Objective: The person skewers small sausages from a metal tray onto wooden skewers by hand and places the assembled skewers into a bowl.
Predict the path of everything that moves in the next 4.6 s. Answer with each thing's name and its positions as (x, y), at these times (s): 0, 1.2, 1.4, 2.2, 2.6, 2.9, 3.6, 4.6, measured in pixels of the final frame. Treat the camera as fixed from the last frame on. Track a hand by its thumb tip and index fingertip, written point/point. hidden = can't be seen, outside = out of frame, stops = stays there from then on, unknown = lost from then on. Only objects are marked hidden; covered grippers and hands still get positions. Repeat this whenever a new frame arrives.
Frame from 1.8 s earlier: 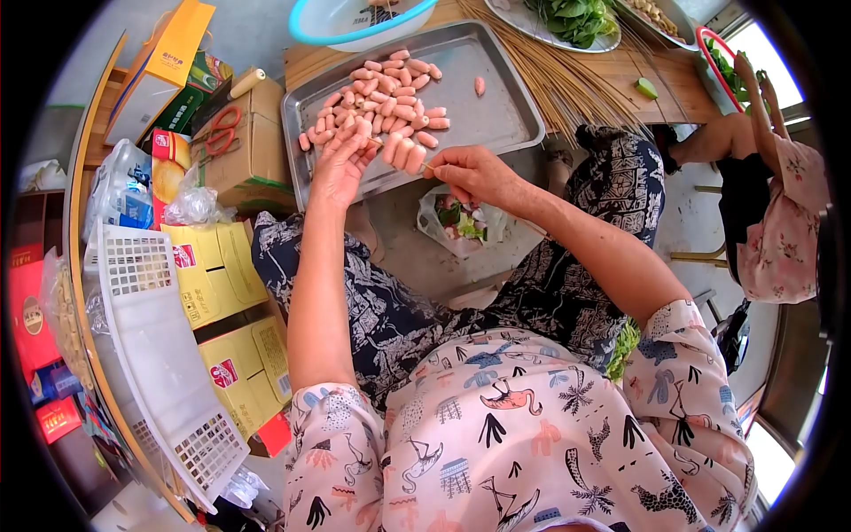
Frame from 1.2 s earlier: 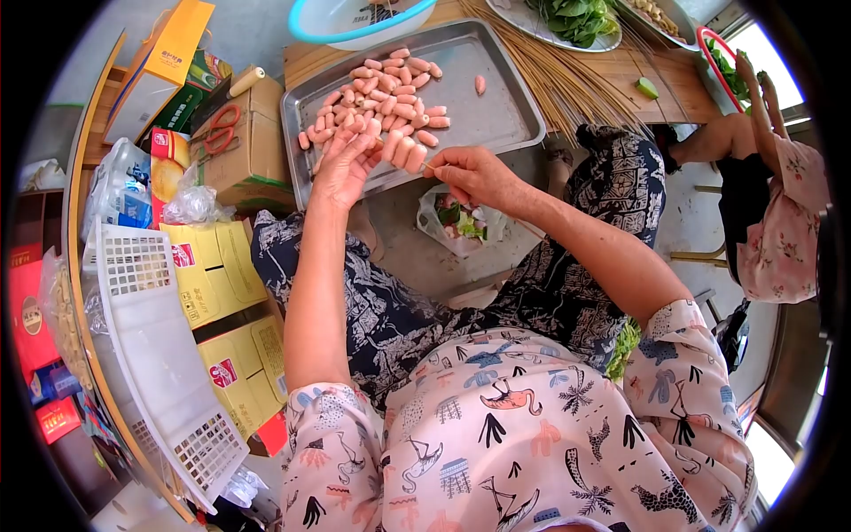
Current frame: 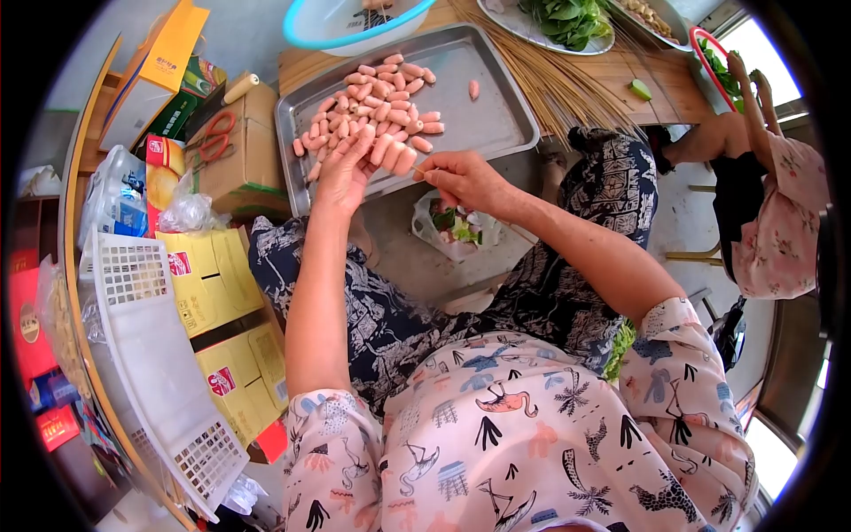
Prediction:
wooden skewer with sausages: (404, 161) (387, 167) (386, 167) (387, 165) (397, 168) (406, 149) (461, 93) (467, 83)
small pink sausage: (366, 137) (369, 137) (368, 138) (372, 137) (376, 128) (379, 121) (471, 29) (503, 15)
left hand: (367, 134)/(369, 129) (385, 151)/(381, 132) (387, 154)/(379, 128) (398, 158)/(395, 134) (407, 154)/(407, 127) (396, 144)/(408, 136) (517, 220)/(516, 207) (530, 231)/(530, 221)
right hand: (428, 175)/(421, 182) (430, 177)/(428, 184) (432, 178)/(432, 185) (431, 178)/(423, 183) (432, 175)/(421, 179) (440, 166)/(431, 173) (484, 98)/(470, 99) (517, 97)/(495, 95)

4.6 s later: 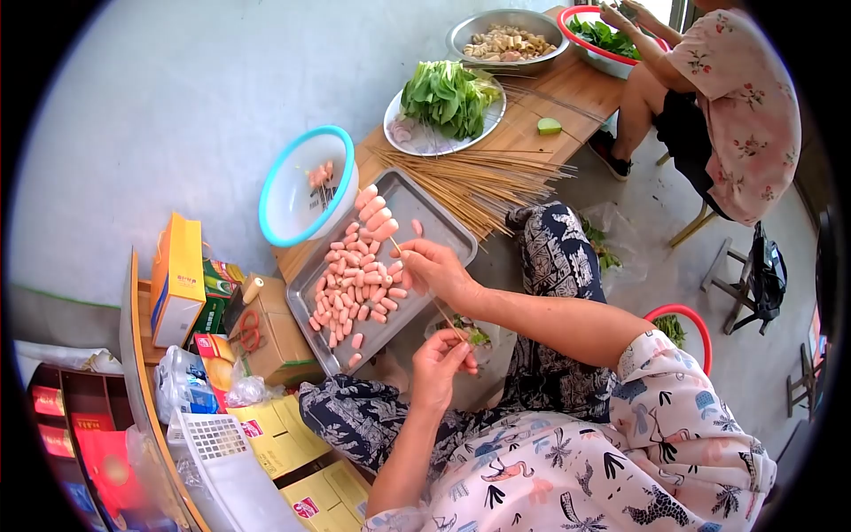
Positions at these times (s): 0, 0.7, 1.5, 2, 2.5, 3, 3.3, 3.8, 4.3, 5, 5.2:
wooden skewer with sausages: (392, 241) (296, 185) (318, 189) stops
wooden skewer: hidden hidden hidden hidden hidden (479, 215) (461, 303) (413, 374) (426, 309) (422, 325) (422, 343)
small pink sausage: (366, 197) (283, 154) hidden hidden hidden hidden hidden hidden hidden hidden hidden
left hand: (466, 343)/(465, 334) (314, 215)/(317, 210) (337, 213)/(339, 213) (302, 339)/(302, 332) (302, 340)/(301, 332) (305, 342)/(304, 333) (316, 338)/(317, 327) (343, 345)/(352, 337) (354, 316)/(354, 312) (334, 311)/(337, 305) (334, 319)/(338, 310)
right hand: (407, 254)/(395, 259) (435, 260)/(423, 266) (452, 248)/(442, 255) (500, 205)/(496, 206) (502, 238)/(507, 230) (491, 240)/(500, 242) (464, 305)/(469, 308) (414, 382)/(419, 378) (400, 292)/(397, 306) (391, 315)/(391, 326) (395, 335)/(392, 342)

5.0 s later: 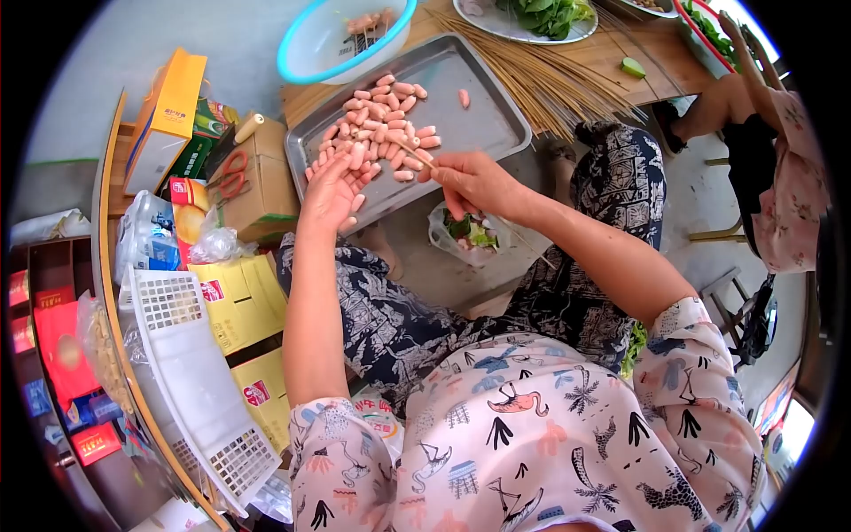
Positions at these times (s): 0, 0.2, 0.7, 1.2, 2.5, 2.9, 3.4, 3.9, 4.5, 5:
wooden skewer: (468, 196) (459, 218) (457, 221) (455, 222) (452, 226) (458, 206) (462, 204) (461, 209) (457, 218) (457, 217)
small pink sausage: (356, 156) (358, 165) (367, 163) (365, 165) (388, 171) (410, 161) (415, 158) (415, 166) (406, 183) (407, 184)
small pink sausage: hidden hidden hidden hidden hidden hidden (388, 170) (381, 159) (370, 161) (372, 160)
left hand: (350, 156)/(355, 151) (348, 166)/(354, 159) (361, 170)/(360, 161) (354, 170)/(353, 163) (377, 175)/(371, 163) (391, 170)/(389, 164) (405, 180)/(400, 171) (383, 165)/(385, 159) (366, 167)/(369, 155) (367, 168)/(369, 152)
right hand: (435, 172)/(426, 187) (429, 199)/(420, 207) (431, 207)/(420, 213) (428, 208)/(418, 215) (425, 203)/(418, 212) (429, 180)/(422, 190) (432, 177)/(424, 187) (434, 183)/(426, 194) (425, 199)/(424, 211) (428, 201)/(427, 213)

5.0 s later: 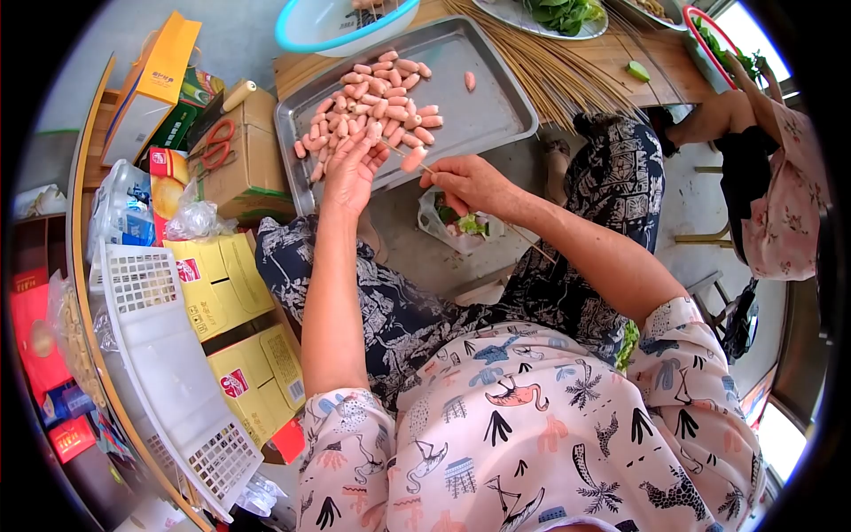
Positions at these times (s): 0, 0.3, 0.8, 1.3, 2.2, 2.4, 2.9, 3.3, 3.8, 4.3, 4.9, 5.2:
wooden skewer: (464, 197) (464, 196) (462, 196) (463, 194) (480, 176) (480, 178) (474, 188) (467, 197) stops
small pink sausage: (414, 158) (414, 159) (412, 160) (416, 153) (440, 128) (440, 129) (430, 144) (420, 160) stops
small pink sausage: (374, 133) (373, 134) (380, 137) (405, 143) (433, 118) (432, 120) (420, 136) (409, 152) stops
small pink sausage: hidden hidden hidden hidden (393, 135) (393, 132) (380, 133) (376, 131) (379, 131) (380, 131) (385, 132) (391, 133)
left hand: (368, 140)/(370, 125) (362, 140)/(365, 125) (367, 141)/(367, 129) (399, 145)/(400, 131) (416, 154)/(407, 148) (415, 155)/(406, 146) (377, 136)/(380, 130) (365, 135)/(372, 134) (367, 135)/(375, 132) (368, 136)/(375, 131) (376, 138)/(382, 132) (386, 134)/(394, 127)
right hand: (436, 178)/(431, 191) (437, 178)/(432, 191) (435, 178)/(429, 191) (437, 172)/(430, 185) (453, 147)/(440, 159) (453, 148)/(440, 160) (445, 162)/(435, 174) (436, 175)/(431, 187) stops

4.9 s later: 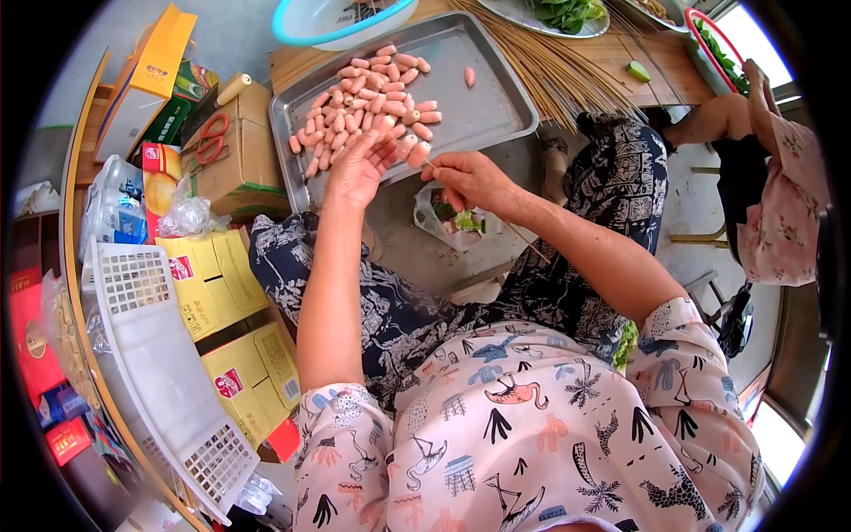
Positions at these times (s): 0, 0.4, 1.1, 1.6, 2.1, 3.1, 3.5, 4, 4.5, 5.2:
wooden skewer: (465, 194) (466, 194) (460, 187) (459, 178) (461, 181) (450, 192) (447, 194) (448, 194) (448, 195) (451, 188)
small pink sausage: (419, 154) (420, 152) (407, 144) (422, 141) (421, 146) (404, 154) (400, 158) (401, 157) stops
small pink sausage: (407, 146) (408, 143) (395, 136) (411, 132) (409, 137) (390, 145) (387, 149) (388, 148) (389, 148) (392, 142)
small pink sausage: (383, 128) (390, 128) (385, 128) (401, 126) (401, 129) (380, 136) (376, 141) (377, 141) (378, 140) (381, 133)
small pink sausage: hidden hidden hidden hidden (337, 159) (336, 125) (340, 126) (345, 126) (353, 127) (368, 128)
left hand: (374, 133)/(380, 127) (385, 129)/(393, 123) (378, 127)/(390, 120) (334, 145)/(334, 145) (350, 168)/(340, 170) (329, 129)/(338, 122) (334, 130)/(338, 119) (333, 129)/(339, 120) (340, 131)/(348, 123) (355, 127)/(365, 121)

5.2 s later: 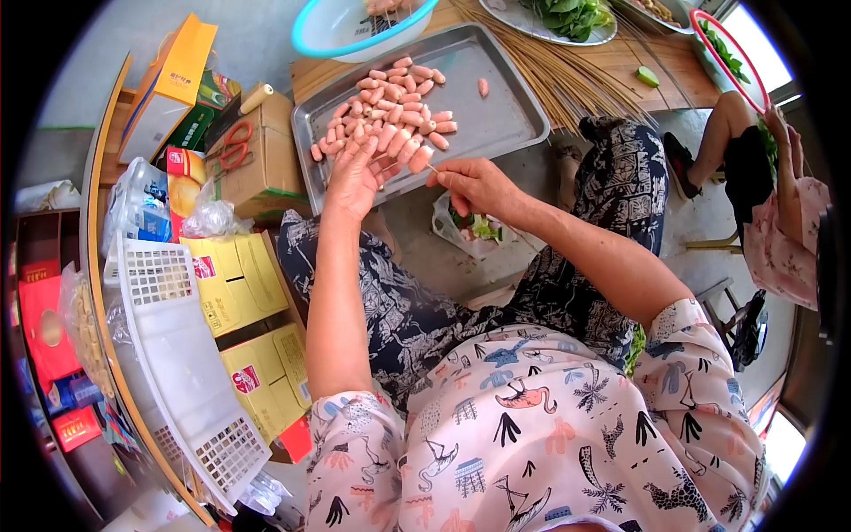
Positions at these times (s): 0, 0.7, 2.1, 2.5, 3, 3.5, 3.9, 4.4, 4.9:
wooden skewer: (464, 194) (461, 195) (460, 192) (461, 192) (468, 176) (498, 133) (506, 111) (382, 46) (354, 21)
small pink sausage: (420, 160) (420, 159) (421, 159) (422, 158) (427, 134) (489, 76) (501, 55) (395, 2) hidden
small pink sausage: (408, 150) (408, 152) (409, 148) (410, 147) (418, 124) (487, 62) (499, 43) outside hidden
small pink sausage: (398, 142) (397, 144) (397, 140) (398, 139) (409, 115) (486, 50) (498, 30) outside hidden
small pink sausage: (386, 137) (386, 138) (385, 136) (387, 134) (400, 108) (482, 39) (495, 18) outside hidden
left hand: (373, 136)/(383, 131) (384, 135)/(397, 129) (410, 145)/(409, 124) (422, 154)/(419, 128) (422, 154)/(423, 142) (518, 216)/(519, 205) (512, 208)/(511, 199) (377, 69)/(385, 63) (350, 27)/(355, 27)
right hand: (442, 178)/(437, 190) (441, 177)/(434, 191) (442, 176)/(433, 190) (444, 174)/(436, 189) (450, 157)/(438, 170) (492, 104)/(474, 106) (511, 98)/(492, 98) (513, 119)/(495, 123) (521, 131)/(501, 138)

